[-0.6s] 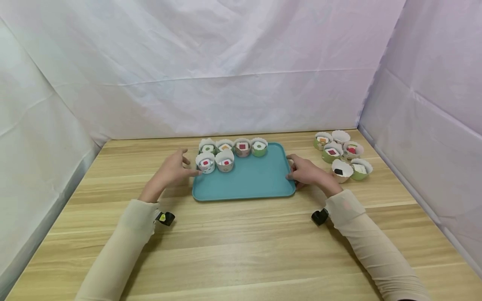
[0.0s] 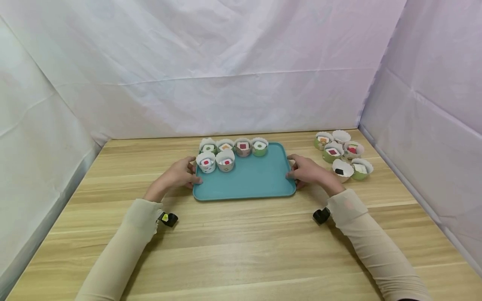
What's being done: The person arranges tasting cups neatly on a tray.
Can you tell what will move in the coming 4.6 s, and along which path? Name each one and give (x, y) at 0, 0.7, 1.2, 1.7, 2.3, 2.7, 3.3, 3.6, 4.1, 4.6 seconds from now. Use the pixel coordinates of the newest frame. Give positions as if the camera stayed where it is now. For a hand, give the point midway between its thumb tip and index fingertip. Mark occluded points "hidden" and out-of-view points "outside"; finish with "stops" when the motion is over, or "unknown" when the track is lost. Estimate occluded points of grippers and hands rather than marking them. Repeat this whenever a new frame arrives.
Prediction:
right hand: (287, 166) (295, 160) (321, 150) (350, 149) (367, 156) (367, 164) (362, 168) stops

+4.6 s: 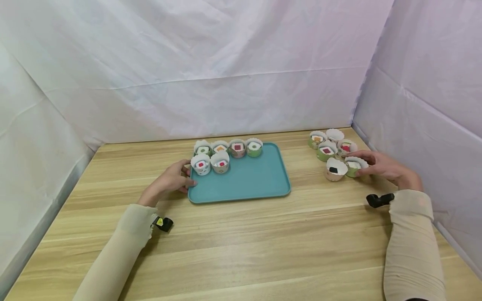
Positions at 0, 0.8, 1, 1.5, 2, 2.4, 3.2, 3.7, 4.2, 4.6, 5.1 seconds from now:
green paper cup with white food: (355, 167) (361, 163) (361, 159) (349, 150) (332, 144) (316, 145) (286, 159) (269, 160) (254, 159) (247, 159) (242, 160)
right hand: (354, 166) (361, 161) (360, 158) (348, 149) (331, 142) (315, 143) (284, 157) (267, 159) (251, 157) (244, 158) (239, 158)

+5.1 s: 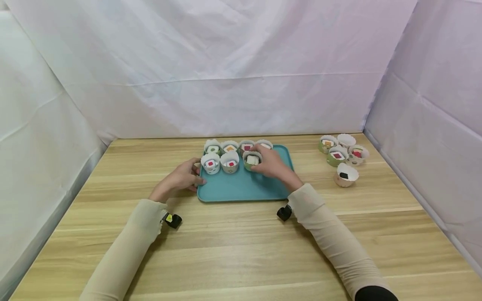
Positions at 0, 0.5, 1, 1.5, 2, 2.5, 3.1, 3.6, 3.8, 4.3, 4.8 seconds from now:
right hand: (249, 159) (246, 160) (246, 157) (247, 157) (247, 157) (250, 158) (260, 155) (270, 160) (277, 162) (302, 158) (329, 155)

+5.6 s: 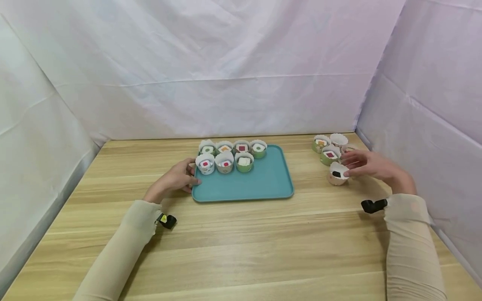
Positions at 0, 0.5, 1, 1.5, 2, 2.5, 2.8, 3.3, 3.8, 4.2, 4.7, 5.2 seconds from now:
pale pink paper cup with black food: (339, 174) (339, 173) (339, 174) (339, 173) (338, 172) (331, 166) (321, 160) (308, 157) (298, 157) (289, 155) (280, 152) (272, 152)
right hand: (345, 166) (341, 172) (337, 175) (337, 173) (336, 173) (327, 167) (318, 161) (305, 158) (295, 157) (284, 154) (276, 151) (268, 151)

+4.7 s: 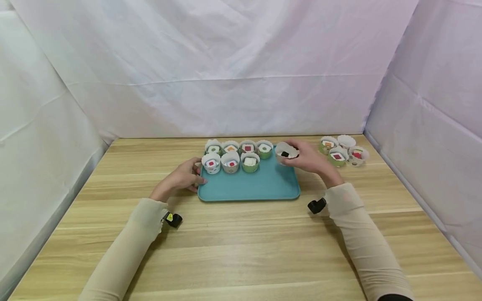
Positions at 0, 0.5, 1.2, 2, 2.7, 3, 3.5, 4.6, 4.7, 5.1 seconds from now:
pale pink paper cup with black food: (286, 153) (279, 152) (272, 157) (269, 161) stops
right hand: (282, 152) (274, 151) (267, 157) (266, 157) (269, 157) (276, 153) (298, 148) (353, 145) (355, 146) (360, 147)

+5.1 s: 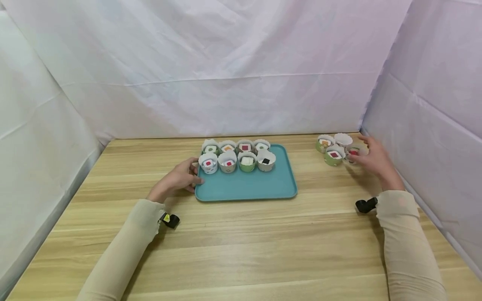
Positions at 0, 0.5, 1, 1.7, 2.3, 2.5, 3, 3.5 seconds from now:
patterned paper cup with bright red food: (355, 155) (355, 154) (356, 154) (358, 153) (359, 143) (353, 139) (338, 136) (319, 142)
right hand: (356, 145) (357, 146) (357, 148) (360, 148) (359, 137) (352, 135) (336, 133) (318, 140)

